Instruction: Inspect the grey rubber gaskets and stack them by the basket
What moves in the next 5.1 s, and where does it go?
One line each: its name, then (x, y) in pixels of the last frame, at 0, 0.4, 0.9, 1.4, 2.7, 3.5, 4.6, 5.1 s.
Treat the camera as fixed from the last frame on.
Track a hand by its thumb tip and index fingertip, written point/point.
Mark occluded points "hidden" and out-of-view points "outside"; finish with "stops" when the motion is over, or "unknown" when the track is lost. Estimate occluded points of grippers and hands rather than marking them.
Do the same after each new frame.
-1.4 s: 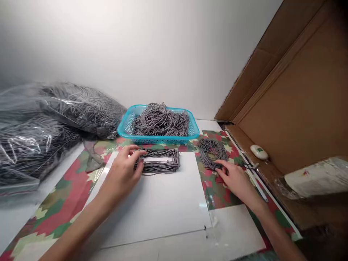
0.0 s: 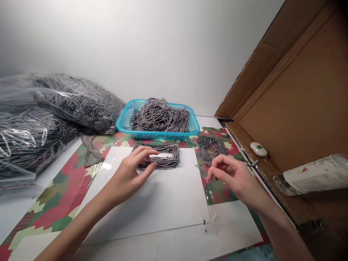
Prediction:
grey rubber gasket: (209, 181) (178, 195) (168, 192) (167, 192) (168, 193) (171, 186) (170, 188) (172, 180)
left hand: (156, 161)/(159, 156) (167, 184)/(175, 180) (150, 173)/(152, 177) (148, 177)/(146, 181) (149, 178)/(145, 183) (152, 187)/(142, 198) (152, 183)/(150, 187) (155, 168)/(154, 174)
right hand: (209, 168)/(214, 174) (181, 174)/(187, 180) (189, 166)/(188, 171) (194, 184)/(192, 187) (193, 186)/(193, 189) (194, 183)/(194, 188) (189, 189)/(193, 191) (191, 177)/(191, 181)

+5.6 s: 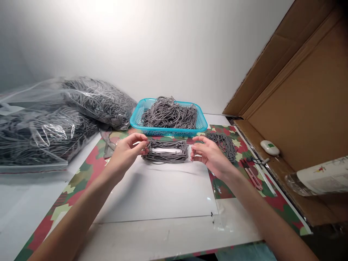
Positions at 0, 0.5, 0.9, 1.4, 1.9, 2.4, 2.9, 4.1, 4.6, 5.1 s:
grey rubber gasket: hidden hidden hidden hidden (235, 138) (176, 181) (176, 184) (178, 184) (177, 179) (176, 183)
left hand: (151, 141)/(147, 142) (149, 146)/(156, 143) (149, 141)/(154, 138) (151, 144)/(153, 140) (159, 147)/(161, 143) (173, 174)/(174, 173) (153, 177)/(148, 181) (155, 179)/(153, 184) (156, 172)/(152, 177) (146, 189)/(150, 189)
right hand: (191, 145)/(194, 141) (185, 146)/(185, 144) (213, 147)/(212, 148) (221, 157)/(216, 159) (252, 126)/(247, 121) (192, 164)/(190, 165) (198, 165)/(196, 166) (197, 169)/(196, 173) (199, 161)/(199, 165) (208, 184)/(201, 182)

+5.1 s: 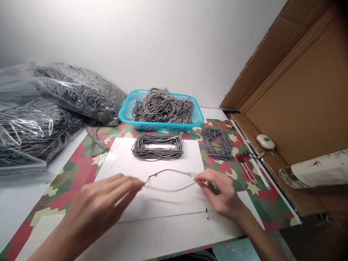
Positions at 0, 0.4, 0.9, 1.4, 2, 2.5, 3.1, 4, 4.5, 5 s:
grey rubber gasket: (170, 181) (170, 190) (171, 188) (171, 189) (173, 189) (159, 144) hidden hidden hidden hidden
grey rubber gasket: hidden hidden hidden hidden hidden hidden hidden hidden (223, 140) (239, 126)
left hand: (137, 189)/(142, 188) (139, 180)/(143, 172) (145, 180)/(149, 175) (147, 182)/(151, 178) (148, 175)/(149, 176) (142, 133)/(144, 135) (141, 138)/(143, 136) (144, 144)/(147, 139) (144, 143)/(147, 138) (145, 144)/(150, 138)
right hand: (203, 181)/(196, 180) (205, 183)/(199, 183) (196, 178)/(193, 179) (196, 179)/(194, 180) (202, 172)/(200, 176) (176, 133)/(181, 134) (188, 144)/(183, 146) (213, 142)/(211, 148) (242, 127)/(236, 126) (256, 109)/(249, 113)

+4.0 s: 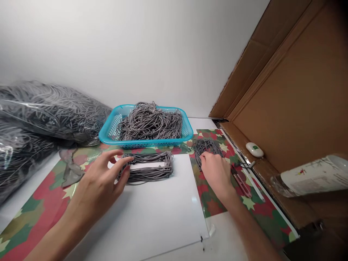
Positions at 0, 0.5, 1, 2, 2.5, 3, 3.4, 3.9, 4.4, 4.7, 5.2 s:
grey rubber gasket: hidden (213, 156) (227, 142) (155, 204) (155, 205) (157, 206) (157, 205) (157, 205) (164, 185) (162, 188) (166, 217)
left hand: (128, 168)/(133, 161) (127, 168)/(132, 160) (129, 170)/(135, 161) (136, 195)/(130, 205) (139, 196)/(138, 200) (136, 196)/(137, 197) (135, 194)/(135, 198) (134, 195)/(135, 198) (133, 185)/(132, 191) (132, 205)/(130, 211) (138, 193)/(137, 194)
right hand: (205, 157)/(203, 162) (230, 143)/(225, 141) (241, 126)/(235, 129) (183, 175)/(181, 179) (177, 205)/(178, 221) (187, 184)/(192, 194) (186, 191)/(186, 198) (186, 189)/(189, 197) (190, 171)/(191, 176) (186, 180)/(188, 186) (182, 190)/(187, 199)

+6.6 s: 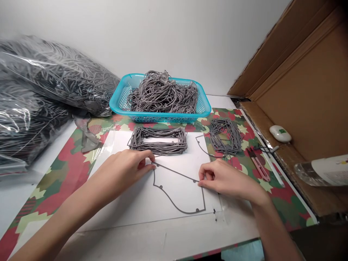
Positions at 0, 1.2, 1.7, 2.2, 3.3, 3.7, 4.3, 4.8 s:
grey rubber gasket: (179, 187) (174, 158) (160, 141) hidden hidden hidden hidden hidden
grey rubber gasket: (210, 146) (210, 146) (210, 146) (210, 146) (226, 186) (183, 203) (169, 182) (169, 182)
left hand: (152, 165)/(151, 166) (148, 144)/(145, 151) (137, 130)/(139, 131) (133, 128)/(135, 127) (175, 176)/(175, 146) (173, 187)/(169, 194) (142, 177)/(148, 168) (143, 180)/(150, 173)
right hand: (200, 184)/(204, 187) (204, 150)/(209, 151) (187, 129)/(191, 129) (212, 133)/(211, 133) (227, 165)/(230, 178) (202, 173)/(201, 174) (204, 169)/(198, 169) (201, 171)/(197, 165)

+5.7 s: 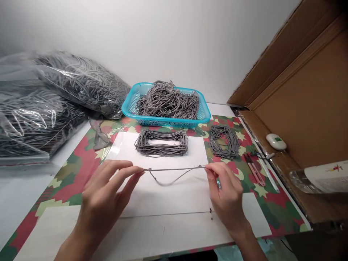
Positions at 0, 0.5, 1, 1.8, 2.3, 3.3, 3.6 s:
grey rubber gasket: (172, 175) (170, 181) (170, 180) (170, 182) stops
left hand: (136, 173)/(141, 174) (136, 181)/(139, 172) (143, 178)/(145, 170) (142, 178)/(142, 178) (181, 192)/(185, 189) (178, 188)/(186, 194) (180, 189)/(187, 191)
right hand: (209, 170)/(203, 171) (204, 178)/(198, 175) (197, 171)/(191, 163) (197, 171)/(192, 170) (198, 185)/(192, 187) (196, 191)/(190, 196) (195, 190)/(190, 195)

